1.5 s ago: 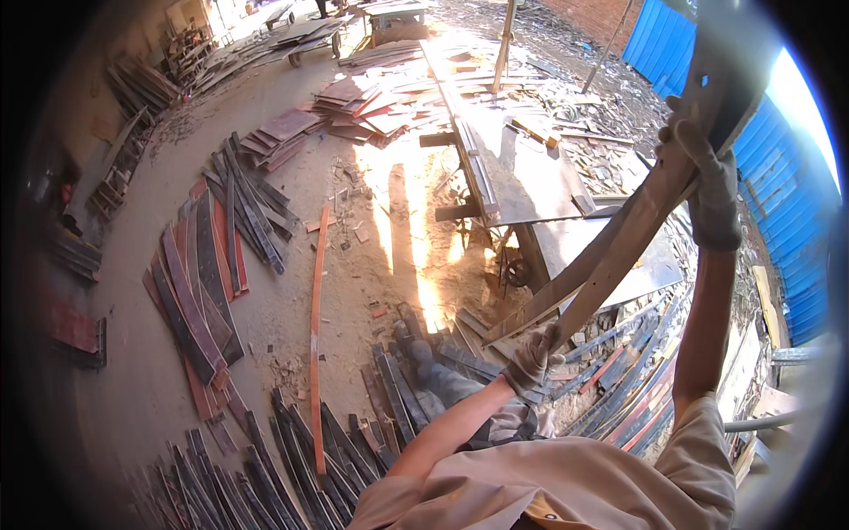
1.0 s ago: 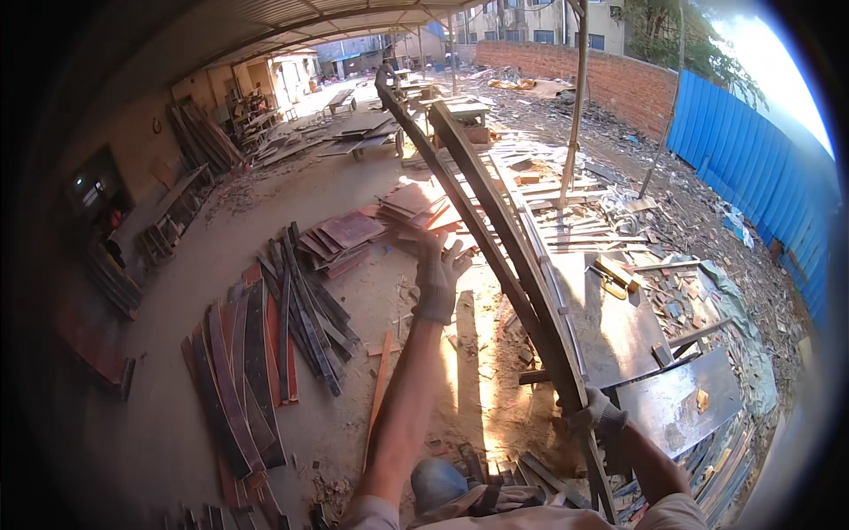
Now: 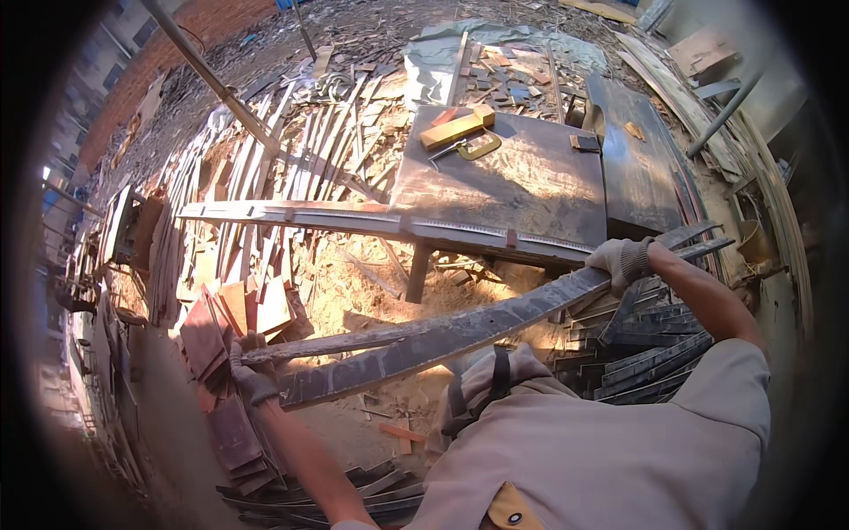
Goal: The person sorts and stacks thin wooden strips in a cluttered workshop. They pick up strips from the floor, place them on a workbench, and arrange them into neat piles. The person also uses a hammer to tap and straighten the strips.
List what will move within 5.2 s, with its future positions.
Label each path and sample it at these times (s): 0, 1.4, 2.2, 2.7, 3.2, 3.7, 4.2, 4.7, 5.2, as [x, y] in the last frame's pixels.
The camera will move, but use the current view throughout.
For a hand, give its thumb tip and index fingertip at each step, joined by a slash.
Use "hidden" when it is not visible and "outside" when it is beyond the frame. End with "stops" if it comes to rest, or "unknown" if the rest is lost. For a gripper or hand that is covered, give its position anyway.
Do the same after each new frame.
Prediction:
bunch of long dark wooden strips: [444, 337] [366, 200] [344, 212] [346, 213] [348, 215] [355, 216] [370, 212] [462, 215] [544, 211]
left hand: [234, 344]/[238, 339] [268, 179]/[275, 183] [282, 195]/[287, 200] [291, 209]/[297, 197] [292, 203]/[300, 205] [295, 210]/[302, 210] [334, 235]/[337, 194] [393, 221]/[400, 198] [451, 241]/[466, 189]
right hand: [616, 297]/[599, 278] [412, 222]/[428, 197] [406, 227]/[407, 212] [406, 223]/[410, 209] [412, 222]/[412, 218] [424, 226]/[425, 225] [421, 219]/[422, 218] [489, 211]/[508, 201] [509, 203]/[521, 210]

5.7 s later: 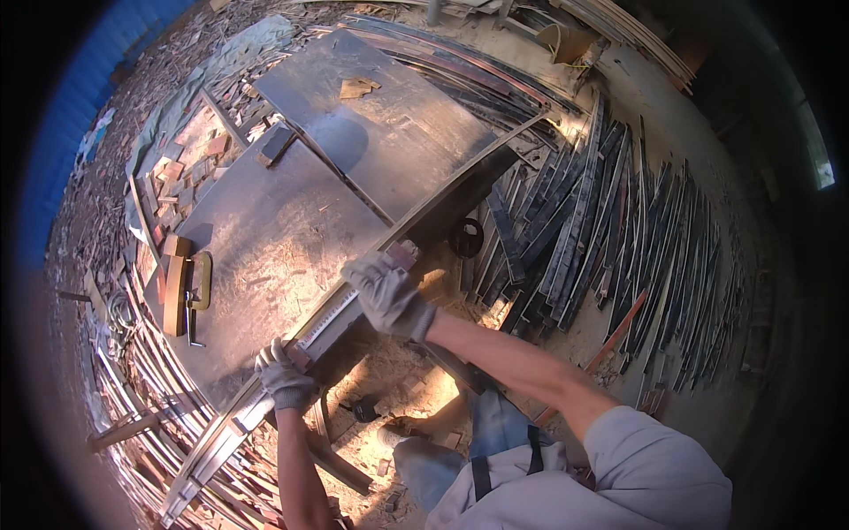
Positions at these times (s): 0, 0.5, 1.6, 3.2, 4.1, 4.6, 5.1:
bunch of long dark wooden strips: [358, 268] [289, 222] [275, 225] [310, 376] [279, 383] stops
short dark offcut with a hole: hidden hidden hidden [407, 235] [350, 203] [345, 198] [345, 197]
left hand: [302, 365]/[278, 338] [263, 320]/[243, 292] [265, 320]/[238, 290] [340, 398]/[304, 371] [334, 230]/[316, 207] stops
right hand: [360, 288]/[344, 265] [422, 145]/[418, 140] [422, 147]/[419, 138] [453, 209]/[424, 174] [388, 191]/[372, 171] [383, 184]/[370, 169] [382, 181]/[368, 166]

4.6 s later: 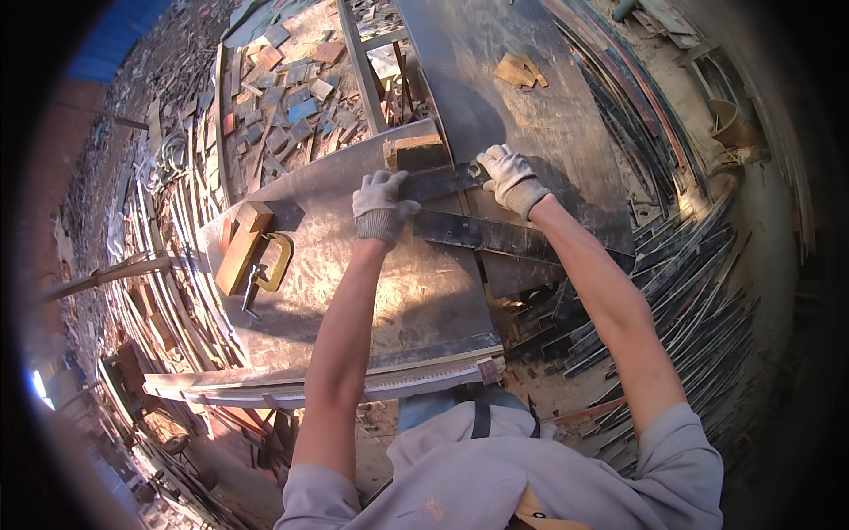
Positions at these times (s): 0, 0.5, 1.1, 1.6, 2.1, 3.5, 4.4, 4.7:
small dark wooden block: [414, 152] [414, 152] [414, 152] [414, 152] [365, 158] hidden hidden hidden
short dark offcut with a hole: [440, 182] [440, 181] [444, 191] [435, 173] [375, 175] hidden hidden hidden
longer black and tan offcut: [511, 240] [511, 240] [511, 240] [511, 240] [511, 240] [486, 257] [499, 292] [523, 284]
thin dark wood slat: hidden hidden hidden hidden hidden hidden [438, 222] [193, 251]
left hand: [415, 207]/[405, 173] [412, 207]/[403, 173] [406, 221]/[405, 188] [401, 198]/[398, 165] [393, 185]/[368, 150] [378, 272]/[373, 266] [433, 253]/[427, 248] [187, 241]/[207, 235]
right hand: [487, 184]/[481, 161] [486, 180]/[480, 158] [492, 194]/[484, 168] [488, 172]/[484, 149] [478, 72]/[499, 79] [552, 243]/[559, 220] [561, 272]/[554, 260] [615, 296]/[610, 282]

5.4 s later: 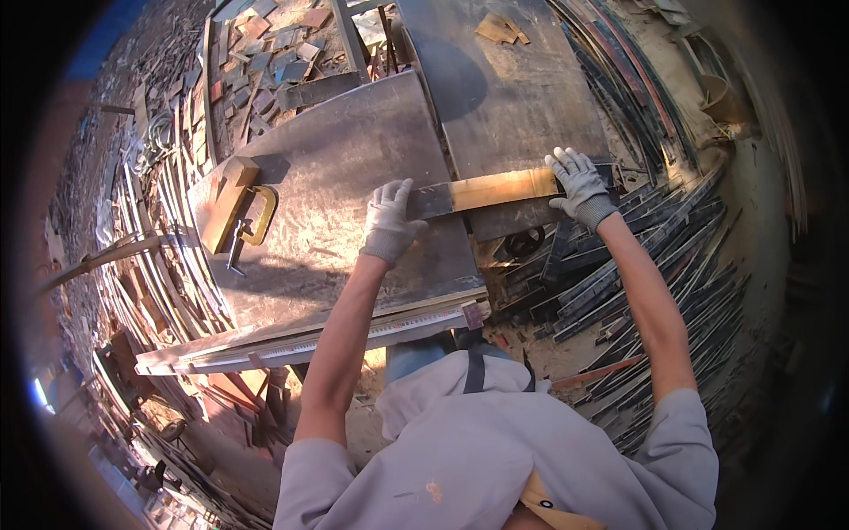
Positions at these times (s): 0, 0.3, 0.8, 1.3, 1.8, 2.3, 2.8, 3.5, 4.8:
longer black and tan offcut: [504, 188] [501, 163] [495, 124] [491, 106] [540, 131] [552, 132] [540, 135] [432, 171] [493, 78]
left hand: [418, 220]/[409, 184] [421, 200]/[411, 163] [414, 160]/[404, 127] [409, 140]/[401, 114] [404, 147]/[389, 127] [445, 258]/[422, 217] [426, 273]/[404, 234] [402, 202]/[392, 165] [379, 135]/[364, 109]
right hand: [557, 197]/[554, 159] [555, 169]/[553, 132] [550, 132]/[546, 97] [547, 119]/[543, 84] [550, 157]/[579, 132] [745, 330]/[738, 322] [592, 187]/[601, 156] [497, 170]/[492, 136] [493, 102]/[504, 86]

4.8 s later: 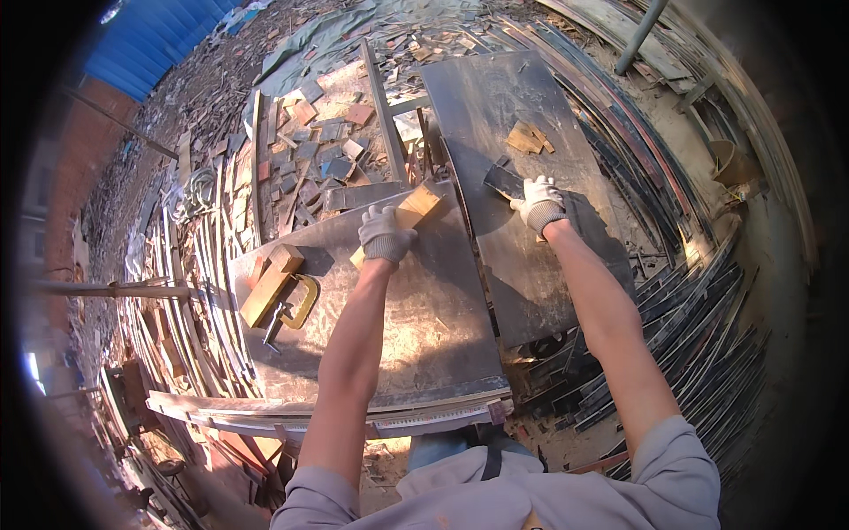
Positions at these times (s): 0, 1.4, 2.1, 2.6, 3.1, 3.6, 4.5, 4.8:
bunch of long dark wooden strips: [318, 409] [318, 409] [318, 409] [318, 409] [318, 409] [340, 418] [345, 410] [408, 375]
longer black and tan offcut: [511, 184] [487, 242] [477, 226] [475, 217] [557, 224] hidden hidden hidden
left hand: [407, 237]/[393, 210] [423, 325]/[405, 297] [415, 343]/[402, 313] [414, 341]/[402, 311] [433, 327]/[425, 301] [385, 413]/[371, 389] [433, 425]/[432, 387] [407, 381]/[397, 350]
right hand: [510, 206]/[521, 189] [503, 250]/[490, 228] [497, 233]/[484, 211] [497, 217]/[488, 194] [568, 238]/[552, 243] [753, 437]/[750, 430] [550, 353]/[549, 357] [505, 341]/[509, 335]

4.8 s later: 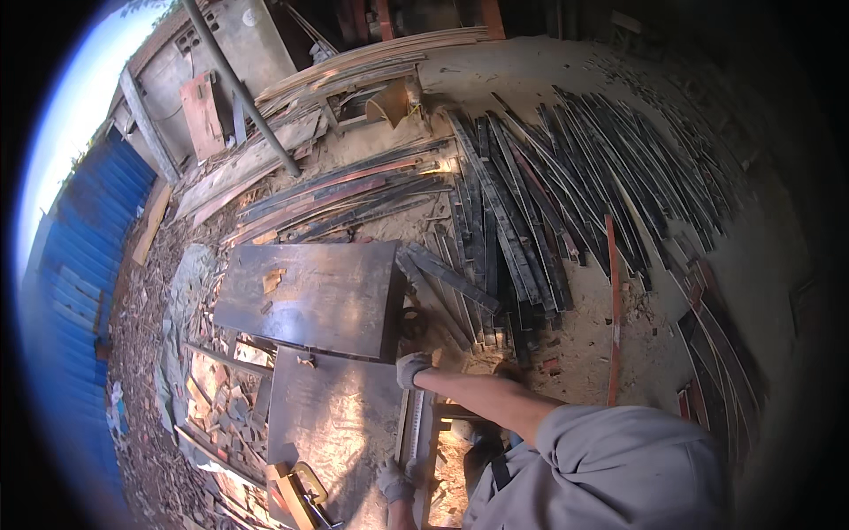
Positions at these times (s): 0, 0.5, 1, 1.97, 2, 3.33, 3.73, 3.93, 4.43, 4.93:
bunch of long dark wooden strips: [399, 457] [384, 436] [548, 392] [643, 156] [643, 147] [646, 82] [641, 66] [639, 59] [639, 50] [636, 23]
left hand: [413, 461]/[389, 457] [387, 445]/[376, 452] [519, 392]/[501, 407] [675, 199]/[676, 197] [679, 193]/[680, 191] [593, 70]/[592, 71] [593, 57]/[593, 58] [590, 65]/[589, 67] [597, 38]/[594, 39] [637, 25]/[639, 28]
right hand: [418, 378]/[417, 373] [376, 359]/[384, 352] [570, 316]/[569, 321] [687, 215]/[684, 199] [692, 205]/[690, 195] [659, 98]/[662, 104] [648, 75]/[649, 78] [643, 67]/[645, 70] [637, 54]/[640, 58] [642, 40]/[646, 43]

